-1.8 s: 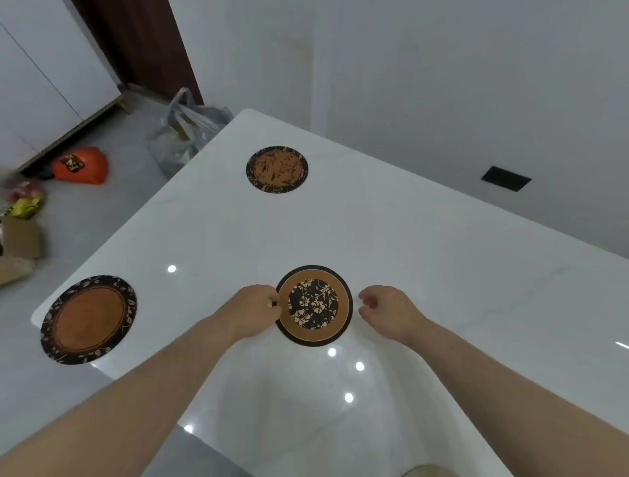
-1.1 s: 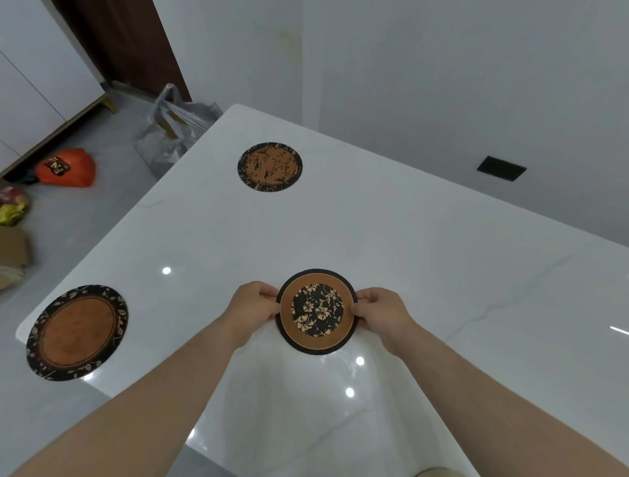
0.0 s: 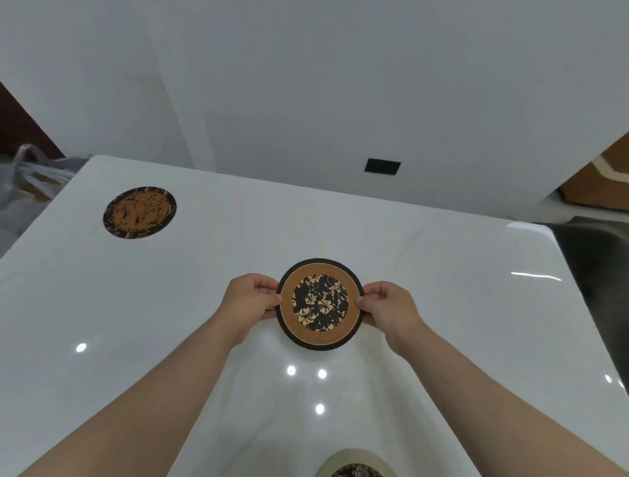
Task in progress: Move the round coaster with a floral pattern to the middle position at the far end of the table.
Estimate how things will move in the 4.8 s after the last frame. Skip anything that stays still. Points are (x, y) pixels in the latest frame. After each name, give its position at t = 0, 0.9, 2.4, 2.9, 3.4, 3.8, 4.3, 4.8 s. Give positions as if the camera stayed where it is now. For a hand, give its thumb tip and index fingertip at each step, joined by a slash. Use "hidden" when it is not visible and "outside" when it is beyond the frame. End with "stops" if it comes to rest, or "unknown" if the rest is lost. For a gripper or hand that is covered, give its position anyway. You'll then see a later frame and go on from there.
brown floral coaster with black rim: (320, 304) (492, 293) (512, 257) (513, 257) (509, 259) stops
left hand: (278, 300)/(278, 288) (452, 282)/(453, 271) (498, 265)/(472, 228) (503, 271)/(483, 233) (508, 275)/(480, 233) (508, 280)/(480, 232) stops
right hand: (357, 302)/(360, 294) (526, 297)/(529, 291) (534, 262)/(551, 243) (529, 277)/(538, 251) (531, 279)/(534, 249) stops

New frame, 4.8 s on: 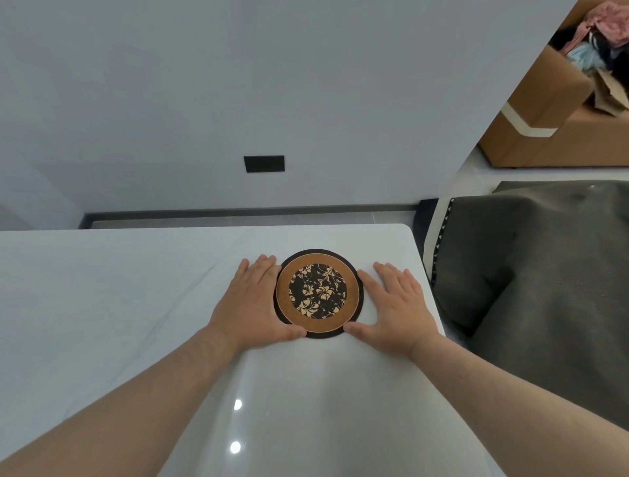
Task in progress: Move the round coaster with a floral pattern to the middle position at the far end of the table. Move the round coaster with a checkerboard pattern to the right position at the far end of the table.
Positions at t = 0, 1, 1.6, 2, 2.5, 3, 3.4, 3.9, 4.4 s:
left hand: (309, 329)/(282, 258) (309, 329)/(283, 258) (303, 351)/(276, 282) (271, 413)/(263, 370) outside outside outside outside outside
right hand: (345, 321)/(359, 267) (344, 321)/(358, 268) (364, 327)/(364, 291) (392, 376)/(383, 354) outside/(414, 470) outside outside outside outside

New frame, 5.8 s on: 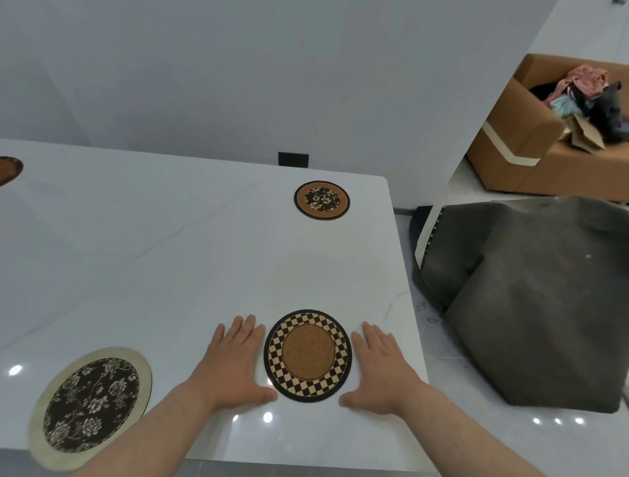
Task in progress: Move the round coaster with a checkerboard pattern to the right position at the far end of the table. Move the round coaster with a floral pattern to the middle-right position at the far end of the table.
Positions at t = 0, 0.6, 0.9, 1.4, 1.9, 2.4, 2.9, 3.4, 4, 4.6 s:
left hand: (277, 391)/(262, 319) (282, 381)/(272, 317) (283, 382)/(274, 319) (284, 381)/(276, 317) (284, 382)/(276, 319) (286, 381)/(277, 318) (285, 381)/(280, 318) (251, 360)/(253, 337) (164, 382)/(180, 351) outside
right hand: (339, 394)/(353, 326) (336, 378)/(350, 322) (338, 376)/(350, 323) (340, 377)/(351, 322) (339, 381)/(352, 322) (339, 381)/(353, 320) (339, 382)/(349, 321) (362, 362)/(355, 344) (342, 370)/(334, 352) (320, 473)/(313, 422)

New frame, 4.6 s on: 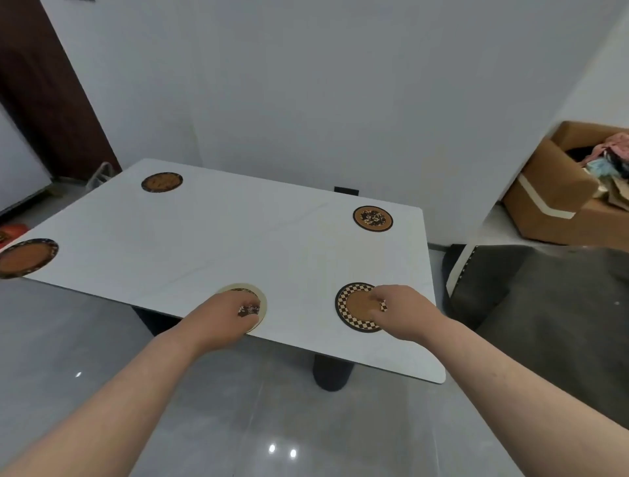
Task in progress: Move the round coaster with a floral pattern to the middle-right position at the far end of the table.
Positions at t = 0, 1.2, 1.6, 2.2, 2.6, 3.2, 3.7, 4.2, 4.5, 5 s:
dark floral coaster with beige rim: (244, 306) (244, 306) (244, 306) (244, 306) (230, 312) (241, 276) (248, 242) (259, 212) (265, 201) (269, 200)
left hand: (253, 314)/(259, 313) (168, 291)/(180, 284) (184, 284)/(193, 280) (204, 297)/(209, 297) (205, 303)/(208, 299) (216, 273)/(223, 265) (226, 235)/(228, 231) (240, 206)/(242, 203) (248, 196)/(249, 193) (253, 195)/(253, 192)
right hand: (375, 308)/(370, 298) (261, 288)/(264, 279) (264, 294)/(268, 286) (263, 306)/(265, 307) (256, 304)/(265, 310) (267, 275)/(268, 270) (272, 239)/(274, 239) (281, 212)/(282, 210) (286, 200)/(286, 198) (289, 199)/(287, 197)

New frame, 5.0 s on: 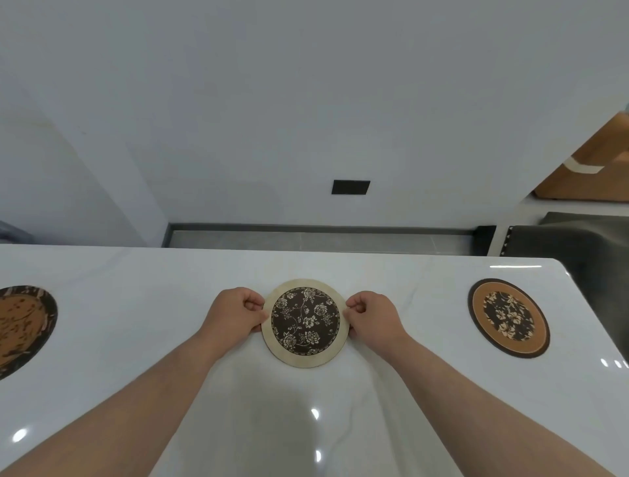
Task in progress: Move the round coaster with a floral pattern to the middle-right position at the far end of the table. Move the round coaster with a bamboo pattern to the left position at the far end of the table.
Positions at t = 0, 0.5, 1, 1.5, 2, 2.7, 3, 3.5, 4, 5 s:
left hand: (264, 316)/(262, 307) (278, 363)/(254, 296) (281, 357)/(260, 298) (277, 358)/(253, 300) (279, 358)/(254, 302) (277, 353)/(253, 299) (279, 352)/(262, 301) (224, 333)/(232, 314) (151, 394)/(181, 348) unknown
right hand: (349, 313)/(345, 311) (327, 360)/(350, 297) (326, 356)/(343, 298) (325, 354)/(341, 297) (321, 351)/(339, 297) (321, 347)/(338, 296) (325, 347)/(341, 299) (363, 325)/(349, 313) (388, 392)/(358, 353) unknown

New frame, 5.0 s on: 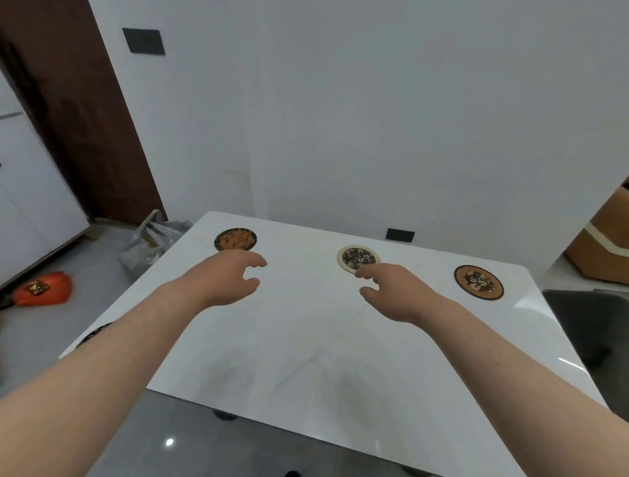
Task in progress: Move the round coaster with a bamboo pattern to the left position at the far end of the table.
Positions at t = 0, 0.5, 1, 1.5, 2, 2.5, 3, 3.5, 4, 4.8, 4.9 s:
left hand: (257, 277)/(266, 260) (184, 291)/(193, 273) (126, 277)/(142, 264) (95, 261)/(113, 250) (113, 243)/(129, 233) (165, 227)/(176, 221) (193, 225)/(201, 220) (212, 229)/(210, 232) (210, 236)/(213, 233) (214, 247)/(216, 225) (216, 246)/(217, 225)
right hand: (364, 285)/(355, 271) (304, 297)/(296, 280) (229, 285)/(229, 271) (182, 276)/(190, 262) (187, 257)/(194, 247) (222, 234)/(227, 228) (238, 228)/(242, 225) (242, 238)/(245, 244) (247, 243)/(246, 241) (234, 250)/(254, 234) (235, 249)/(254, 233)

